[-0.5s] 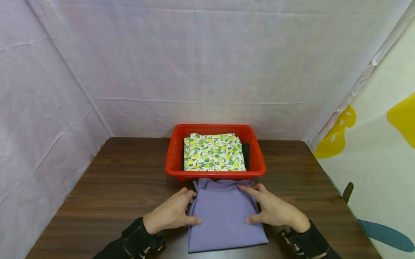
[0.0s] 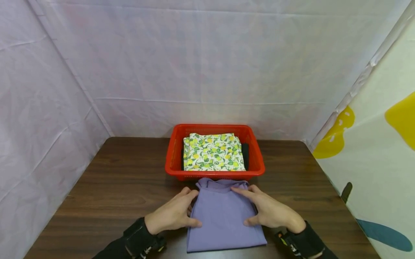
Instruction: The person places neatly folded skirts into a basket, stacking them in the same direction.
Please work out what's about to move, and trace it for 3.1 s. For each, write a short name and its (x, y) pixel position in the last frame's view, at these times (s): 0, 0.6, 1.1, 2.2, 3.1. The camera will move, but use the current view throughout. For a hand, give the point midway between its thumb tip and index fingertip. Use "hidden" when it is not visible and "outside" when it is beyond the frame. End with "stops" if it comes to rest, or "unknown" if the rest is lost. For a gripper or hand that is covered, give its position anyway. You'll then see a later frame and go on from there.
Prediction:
folded purple skirt: (224, 214) (224, 215) (224, 215) (224, 211) (224, 181)
left hand: (200, 208) (204, 202) (206, 213) (205, 207) (203, 179)
right hand: (234, 205) (233, 205) (233, 210) (235, 202) (238, 174)

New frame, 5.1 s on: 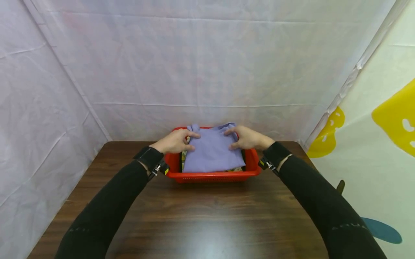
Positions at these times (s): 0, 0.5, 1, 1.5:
left hand: (196, 143) (197, 147) (196, 153) (193, 151)
right hand: (225, 142) (225, 148) (227, 155) (232, 148)

